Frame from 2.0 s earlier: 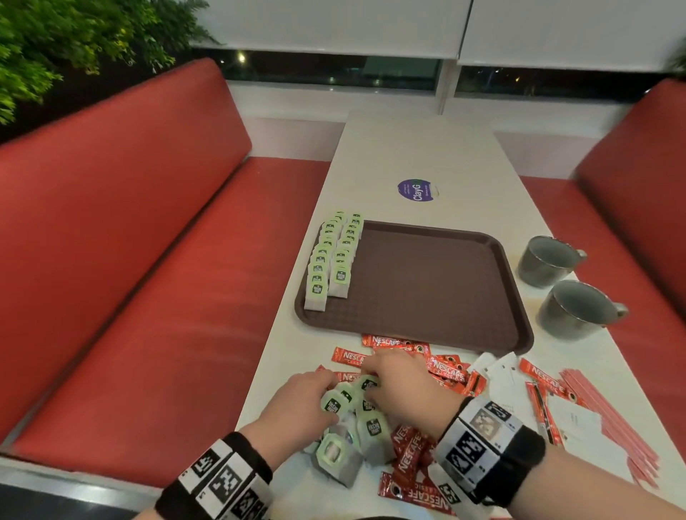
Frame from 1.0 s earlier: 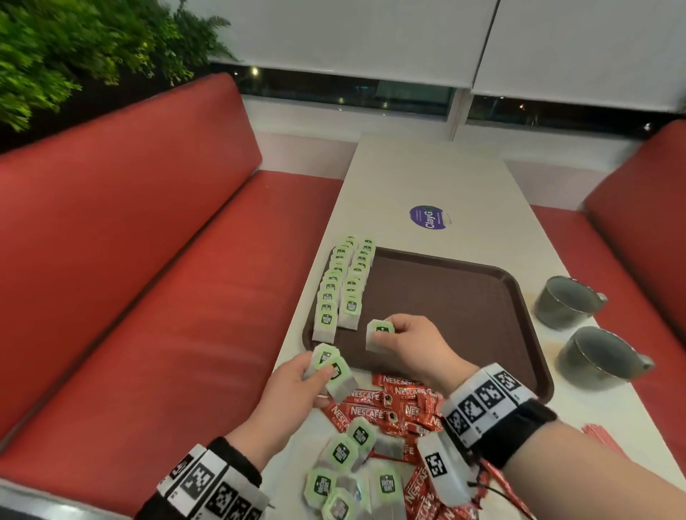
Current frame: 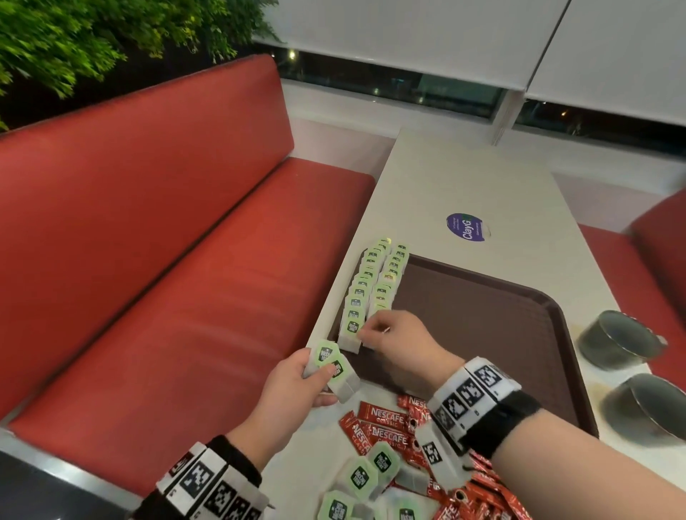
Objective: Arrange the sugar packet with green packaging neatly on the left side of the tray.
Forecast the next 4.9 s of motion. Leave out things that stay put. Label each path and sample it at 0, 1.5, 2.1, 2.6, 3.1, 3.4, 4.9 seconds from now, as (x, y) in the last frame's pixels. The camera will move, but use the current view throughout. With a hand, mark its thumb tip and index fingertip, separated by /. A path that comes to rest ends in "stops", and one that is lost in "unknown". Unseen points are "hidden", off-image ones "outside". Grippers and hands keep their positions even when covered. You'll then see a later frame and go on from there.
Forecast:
green-label packet: (342, 376) (376, 340) (378, 343) (380, 348) (380, 348) (380, 348) hidden
green-label packet: (323, 354) (357, 327) (357, 340) (354, 340) (354, 340) (354, 340) hidden
green-label packet: (358, 478) (358, 478) (358, 478) (360, 475) (359, 451) (363, 392) (350, 336)
green-label packet: (383, 462) (383, 462) (383, 462) (381, 462) (394, 449) (400, 421) (377, 351)
left hand: (333, 366)/(337, 357) (350, 350)/(353, 339) (354, 358)/(357, 342) (358, 472)/(355, 439) (356, 452)/(359, 446) (362, 386)/(361, 389) (344, 323)/(344, 318)
right hand: (357, 330)/(363, 335) (370, 353)/(385, 329) (381, 343)/(393, 333) (376, 458)/(393, 453) (399, 433)/(408, 442) (406, 410)/(412, 415) (384, 341)/(377, 333)

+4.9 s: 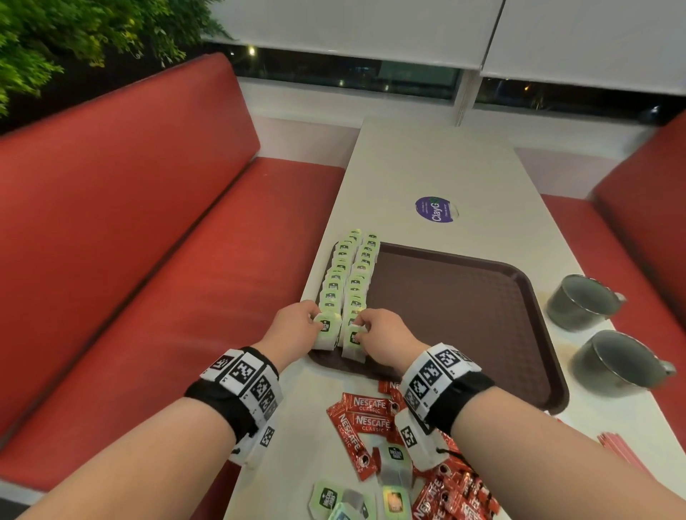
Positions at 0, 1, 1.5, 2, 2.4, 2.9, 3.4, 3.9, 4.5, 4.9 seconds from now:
green-label packet: (326, 499) (326, 499) (326, 499) (326, 499) (326, 499) (352, 506) (326, 449) (326, 324) (332, 335) (335, 335)
green-label packet: (394, 463) (394, 463) (394, 463) (394, 463) (397, 464) (392, 453) (407, 448) (379, 355) (351, 340) (352, 339)
left hand: (319, 319)/(319, 313) (327, 336)/(324, 330) (321, 348)/(314, 334) (296, 428)/(295, 408) outside/(346, 471) (357, 516)/(361, 484) (328, 454)/(326, 438) (329, 313)/(333, 310) (332, 338)/(343, 311) (325, 335)/(329, 326)
right hand: (360, 331)/(353, 324) (355, 346)/(353, 332) (366, 330)/(366, 326) (382, 375)/(374, 358) (386, 480)/(385, 439) (391, 464)/(386, 446) (404, 466)/(400, 440) (376, 357)/(377, 354) (348, 340)/(345, 332) (347, 340)/(352, 332)

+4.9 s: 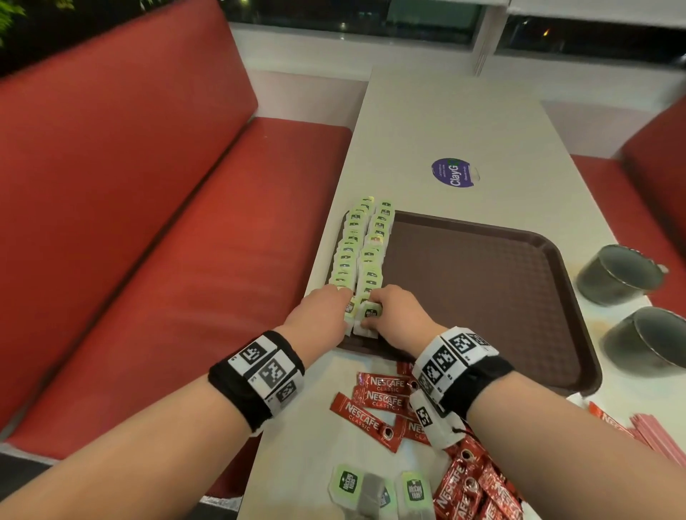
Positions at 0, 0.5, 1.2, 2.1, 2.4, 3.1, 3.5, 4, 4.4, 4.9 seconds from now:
green-label packet: (356, 487) (356, 487) (356, 487) (356, 487) (356, 487) (355, 476) (351, 472) (342, 459) (321, 423) (345, 313)
green-label packet: (415, 494) (415, 494) (415, 494) hidden hidden (410, 497) (407, 487) (413, 470) (410, 381) (373, 323)
left hand: (339, 314)/(343, 304) (347, 318)/(344, 298) (358, 320)/(356, 313) (357, 318)/(355, 303) (345, 324)/(345, 308) (361, 511)/(366, 448) (348, 509)/(343, 482) (342, 493)/(345, 470) (309, 441)/(320, 430) (337, 299)/(350, 296)
right hand: (362, 319)/(368, 310) (363, 318)/(378, 293) (385, 275)/(384, 271) (404, 195)/(395, 215) (406, 188)/(400, 214) (398, 516)/(378, 476) (415, 503)/(403, 473) (420, 484)/(441, 506) (422, 393)/(432, 405) (385, 329)/(390, 335)

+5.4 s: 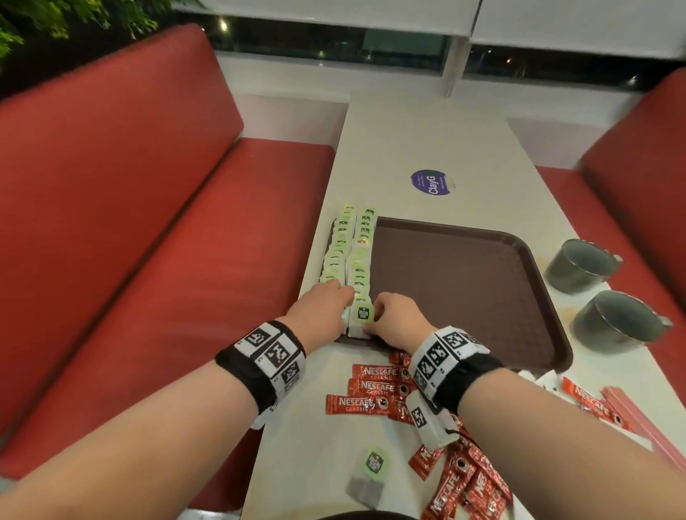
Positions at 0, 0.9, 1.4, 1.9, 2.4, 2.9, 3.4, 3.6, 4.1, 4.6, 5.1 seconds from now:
green-label packet: (369, 476) (369, 476) (372, 473) (373, 477) (327, 314) (336, 311) (343, 316) (349, 318) (342, 318) stops
left hand: (337, 317)/(348, 301) (374, 472)/(381, 426) (379, 481)/(390, 440) (378, 485)/(386, 452) (331, 318)/(335, 319) (333, 305)/(336, 294) (343, 318)/(350, 295) (352, 322)/(364, 298) (348, 325)/(349, 310) (321, 267)/(320, 260) (326, 253)/(325, 244)
right hand: (366, 327)/(374, 315) (393, 404)/(398, 385) (422, 446)/(423, 429) outside/(486, 511) (510, 497)/(494, 472) (508, 494)/(493, 475) (486, 494)/(473, 477) (434, 413)/(428, 400) (371, 307)/(373, 303) (381, 281)/(379, 281) (377, 248)/(374, 256)

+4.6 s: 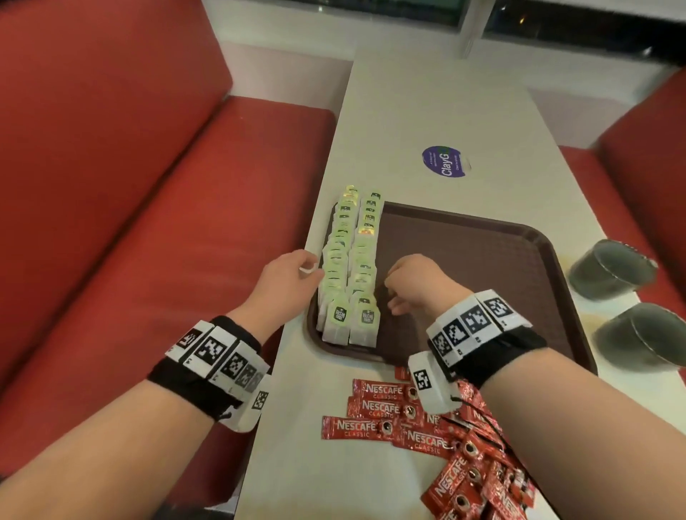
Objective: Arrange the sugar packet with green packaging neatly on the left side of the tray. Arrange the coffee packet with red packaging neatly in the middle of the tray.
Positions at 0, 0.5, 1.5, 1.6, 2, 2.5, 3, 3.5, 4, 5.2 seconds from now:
red Nescafe stick: hidden hidden hidden hidden hidden hidden hidden (454, 411) (508, 383) (482, 392)
bunch of red Nescafe sticks: hidden hidden hidden hidden hidden hidden (474, 488) (449, 475) (435, 459) (454, 430)
left hand: (319, 266)/(317, 255) (325, 248)/(325, 236) (330, 243)/(327, 233) (330, 245)/(326, 234) (311, 266)/(310, 253) (364, 387)/(373, 369) outside/(475, 450) (444, 485)/(452, 446) (430, 463)/(434, 449) (476, 394)/(481, 401)
right hand: (388, 282)/(385, 280) (383, 241)/(379, 248) (387, 177)/(377, 205) (389, 182)/(380, 206) (437, 183)/(427, 200) (550, 443)/(540, 410) (506, 467)/(501, 413) (474, 430)/(454, 396) (494, 389)/(490, 388) (473, 414)/(475, 355)

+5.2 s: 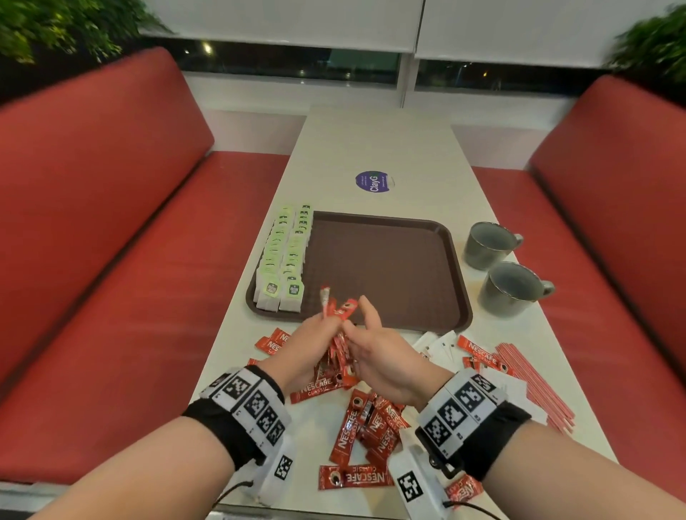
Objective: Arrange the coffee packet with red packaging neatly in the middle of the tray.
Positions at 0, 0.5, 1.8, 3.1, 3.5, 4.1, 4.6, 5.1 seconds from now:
red Nescafe stick: (346, 311) (343, 321) (332, 219) (313, 199) stops
red Nescafe stick: hidden (312, 284) (276, 272) (312, 237) (328, 218) (312, 208) (310, 200) (310, 200)
bunch of red Nescafe sticks: (333, 343) (312, 321) (262, 294) (268, 269) (264, 285) (258, 278) (280, 275) (292, 283)
left hand: (350, 318)/(357, 326) (331, 299)/(331, 311) (282, 283)/(286, 304) (288, 267)/(288, 273) (281, 273)/(282, 282) (268, 252)/(279, 269) (281, 246)/(301, 270) (304, 271)/(309, 285)
right hand: (337, 323)/(356, 297) (347, 334)/(345, 338) (349, 221)/(346, 220) (332, 241)/(335, 239) (349, 226)/(346, 222) (317, 209)/(320, 205) (294, 260)/(296, 259) (297, 265)/(298, 261)

